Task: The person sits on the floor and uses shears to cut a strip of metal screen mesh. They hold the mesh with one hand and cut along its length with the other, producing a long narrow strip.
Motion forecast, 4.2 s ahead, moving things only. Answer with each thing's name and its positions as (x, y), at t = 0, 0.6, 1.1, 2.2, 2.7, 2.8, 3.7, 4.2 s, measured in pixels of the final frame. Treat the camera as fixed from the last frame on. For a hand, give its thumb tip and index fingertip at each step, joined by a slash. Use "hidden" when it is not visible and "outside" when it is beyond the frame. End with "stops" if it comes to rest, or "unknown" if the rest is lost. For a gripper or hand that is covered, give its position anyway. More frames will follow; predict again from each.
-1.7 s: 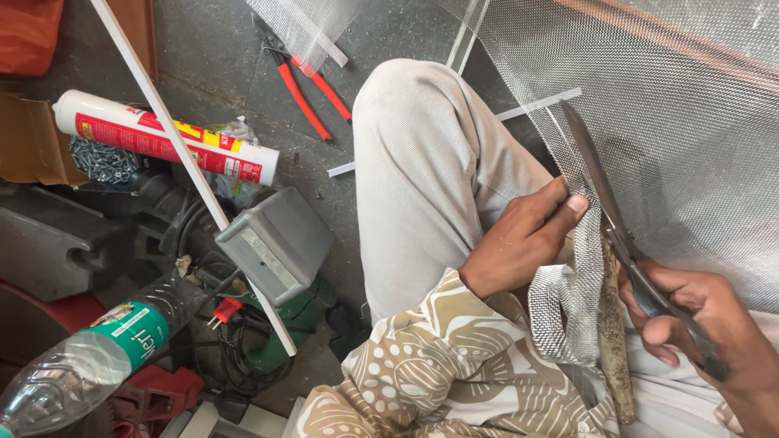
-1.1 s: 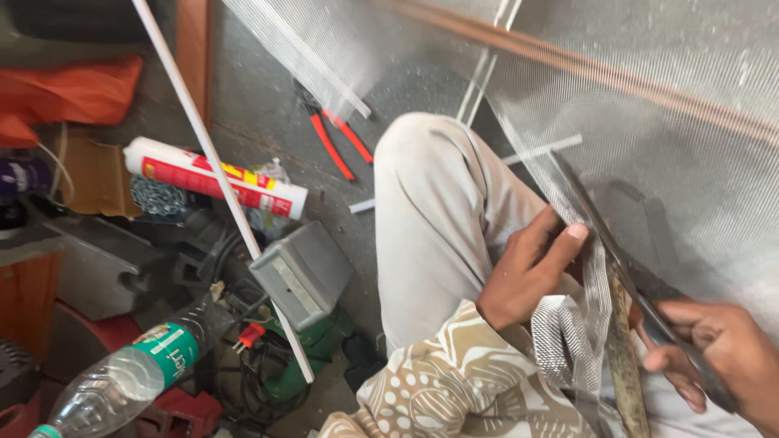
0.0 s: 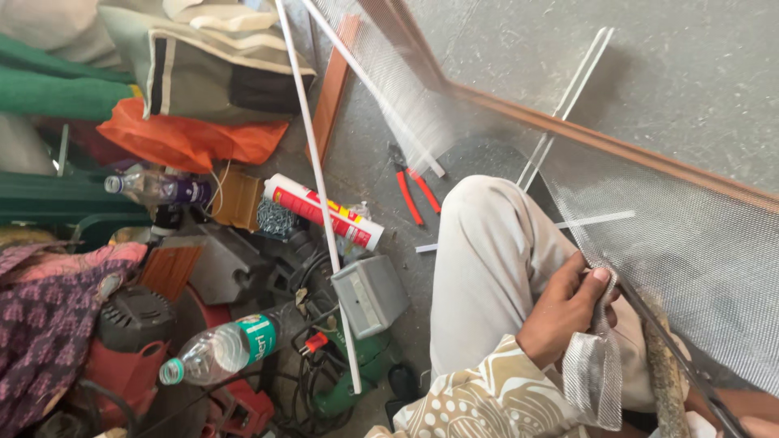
large black metal shears: (663, 341) (696, 394) (662, 345) (659, 340) (649, 323) (648, 325) (656, 322) (653, 336)
metal screen mesh sheet: (669, 243) (708, 267) (683, 250) (675, 246) (681, 248) (679, 248) (681, 243) (655, 221)
left hand: (606, 272)/(612, 275) (605, 274)/(614, 285) (609, 280)/(609, 290) (609, 276)/(615, 277) (611, 278)/(618, 285) (611, 278)/(619, 285) (610, 278)/(622, 285) (584, 264)/(585, 275)
right hand: (679, 422)/(683, 409) outside (681, 401)/(675, 408) (665, 403)/(682, 410) (665, 375)/(645, 378) (671, 382)/(659, 387) (670, 384)/(685, 391) outside/(677, 403)

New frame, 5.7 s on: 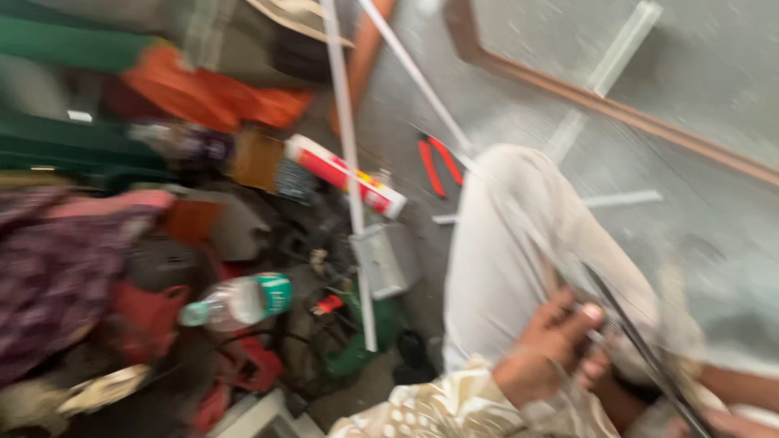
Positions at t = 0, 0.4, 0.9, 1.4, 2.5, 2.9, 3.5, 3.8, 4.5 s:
large black metal shears: (651, 363) (671, 387) (660, 377) (666, 380) (650, 376) (648, 370) (647, 363) (624, 358) (623, 350)
metal screen mesh sheet: (645, 207) (674, 246) (648, 243) (638, 241) (646, 243) (639, 238) (644, 231) (668, 225) (641, 229)
left hand: (594, 313)/(596, 309) (602, 316)/(604, 329) (597, 321)/(608, 326) (594, 320)/(606, 328) (591, 326)/(605, 326) (588, 320)/(603, 323) (584, 319)/(601, 330) (592, 327)/(591, 348) (587, 334)/(592, 355)
right hand: outside/(675, 417) outside outside outside outside/(668, 427) outside/(667, 423) outside/(688, 436) (669, 426)/(646, 409) outside/(657, 419)

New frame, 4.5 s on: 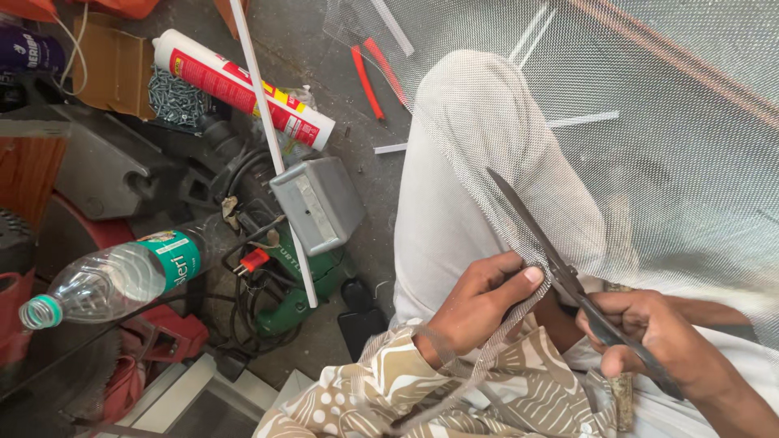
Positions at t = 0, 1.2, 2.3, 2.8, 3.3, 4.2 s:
metal screen mesh sheet: (602, 140) (593, 143) stops
left hand: (537, 273)/(539, 293) (521, 249)/(508, 270) (521, 257)/(506, 283) (523, 260)/(504, 287) (522, 261)/(502, 290) (521, 266)/(509, 298)

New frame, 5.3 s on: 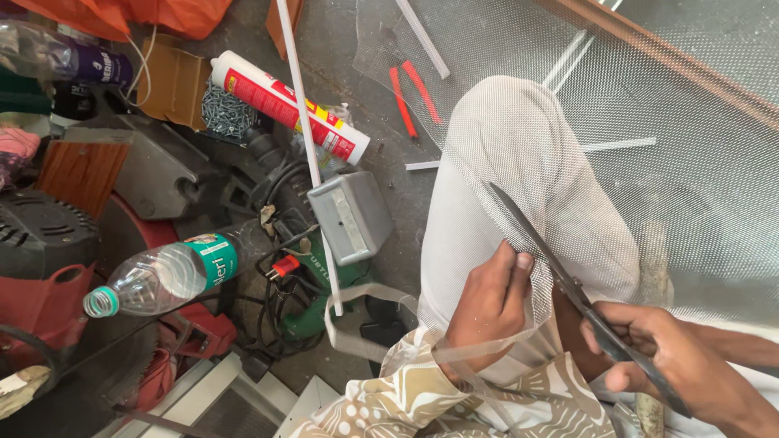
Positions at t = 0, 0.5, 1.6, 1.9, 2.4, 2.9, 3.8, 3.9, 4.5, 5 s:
large black metal shears: (570, 287) (570, 289) (559, 280) (563, 280) (560, 288) (556, 283) (555, 280) (554, 279) (558, 281) (561, 283)
left hand: (528, 255)/(522, 269) (529, 255)/(527, 269) (522, 265)/(520, 293) (525, 265)/(522, 292) (511, 248)/(526, 259) (517, 252)/(519, 258) (516, 251)/(520, 252) (515, 251)/(518, 256) (520, 251)/(520, 262) (511, 253)/(521, 263)
right hand: (616, 375)/(610, 350) (609, 381)/(604, 352) (610, 375)/(594, 346) (615, 373)/(606, 352) (567, 385)/(583, 337) (607, 375)/(569, 336) (607, 380)/(579, 342) (615, 366)/(587, 347) (600, 366)/(601, 350) (576, 358)/(604, 353)

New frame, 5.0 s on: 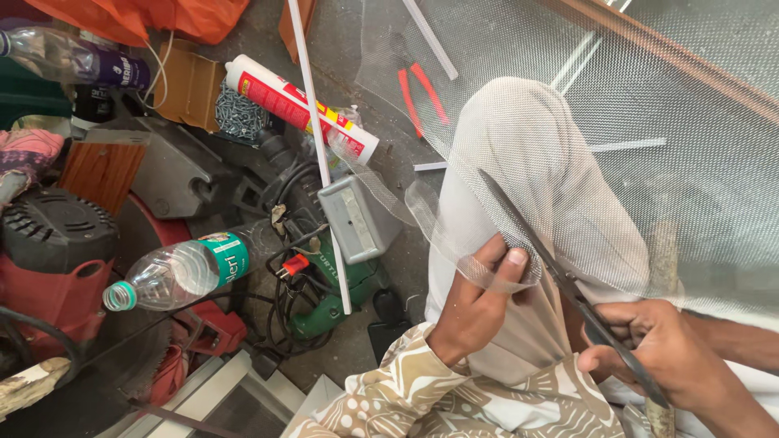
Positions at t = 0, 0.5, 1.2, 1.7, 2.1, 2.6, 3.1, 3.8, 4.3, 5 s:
large black metal shears: (566, 283) (555, 283) (551, 276) (545, 273) (539, 277) (530, 276) (527, 274) (528, 275) (525, 269) (530, 273)
metal screen mesh sheet: (615, 158) (596, 157) (591, 150) (596, 141) (586, 145) (563, 152) (556, 155) (558, 151) stops
left hand: (517, 253)/(527, 262) (500, 238)/(502, 251) (502, 244)/(505, 253) (488, 244)/(497, 241) (461, 222)/(470, 229) (466, 240)/(476, 255) (467, 244)/(479, 256) (466, 247)/(481, 253) (476, 252)/(489, 267) (473, 258)/(488, 279)
right hand: (581, 358)/(609, 354) (589, 363)/(587, 346) (588, 359)/(584, 340) (559, 342)/(573, 335) (568, 363)/(578, 340) (556, 355)/(558, 331) (566, 344)/(575, 333) (586, 360)/(563, 333) (589, 357)/(564, 326) (560, 356)/(587, 335)

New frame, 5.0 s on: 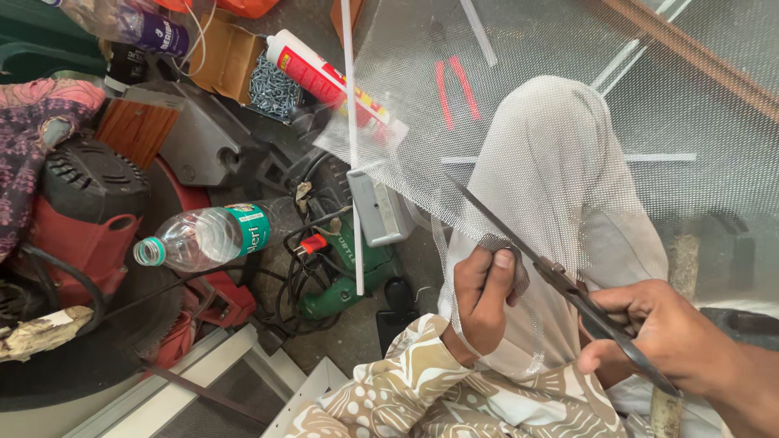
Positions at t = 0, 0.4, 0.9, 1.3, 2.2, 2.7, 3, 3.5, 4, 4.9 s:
large black metal shears: (554, 275) (551, 267) (574, 264) (635, 316) (630, 348) (573, 328) (537, 297) (532, 288) (535, 293) (540, 291)
metal screen mesh sheet: (602, 151) (621, 145) (700, 130) (775, 139) (737, 185) (584, 179) (563, 170) (551, 176) (554, 178) (537, 175)
left hand: (506, 251)/(518, 273) (473, 215)/(497, 209) (507, 216)/(523, 238) (519, 229)/(543, 238) (492, 253)/(509, 284) (470, 233)/(470, 261) (473, 236)/(477, 265) (476, 239)/(485, 268) (472, 241)/(484, 269) (438, 233)/(464, 240)
right hand: (576, 359)/(604, 343) (550, 358)/(592, 335) (598, 332)/(601, 330) (680, 376)/(679, 344) (722, 393)/(676, 364) (643, 380)/(602, 364) (585, 346)/(560, 355) (576, 346)/(576, 357) (576, 359)/(580, 363) (543, 366)/(566, 348)

